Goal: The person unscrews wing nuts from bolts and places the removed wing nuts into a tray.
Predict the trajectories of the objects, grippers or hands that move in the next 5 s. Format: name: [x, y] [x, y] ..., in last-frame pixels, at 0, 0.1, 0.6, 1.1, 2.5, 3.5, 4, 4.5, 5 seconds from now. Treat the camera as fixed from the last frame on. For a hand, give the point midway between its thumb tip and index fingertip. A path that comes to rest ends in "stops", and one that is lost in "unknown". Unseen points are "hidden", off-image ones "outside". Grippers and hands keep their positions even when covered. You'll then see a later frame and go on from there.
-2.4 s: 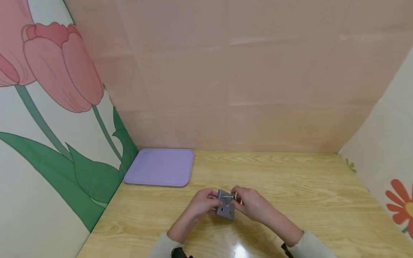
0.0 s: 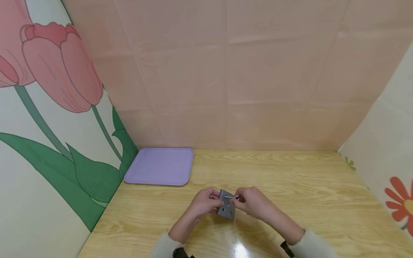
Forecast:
gray metal plate with holes and bolt: [226, 205] [227, 205] [226, 204] [227, 204] [231, 214] [212, 218] [211, 219] [209, 221] [209, 222]
left hand: [230, 202] [231, 202] [230, 201] [231, 201] [232, 210] [213, 215] [210, 217] [208, 215] [206, 215]
right hand: [241, 203] [241, 201] [238, 198] [241, 200] [242, 188] [220, 177] [202, 175] [193, 176] [191, 177]

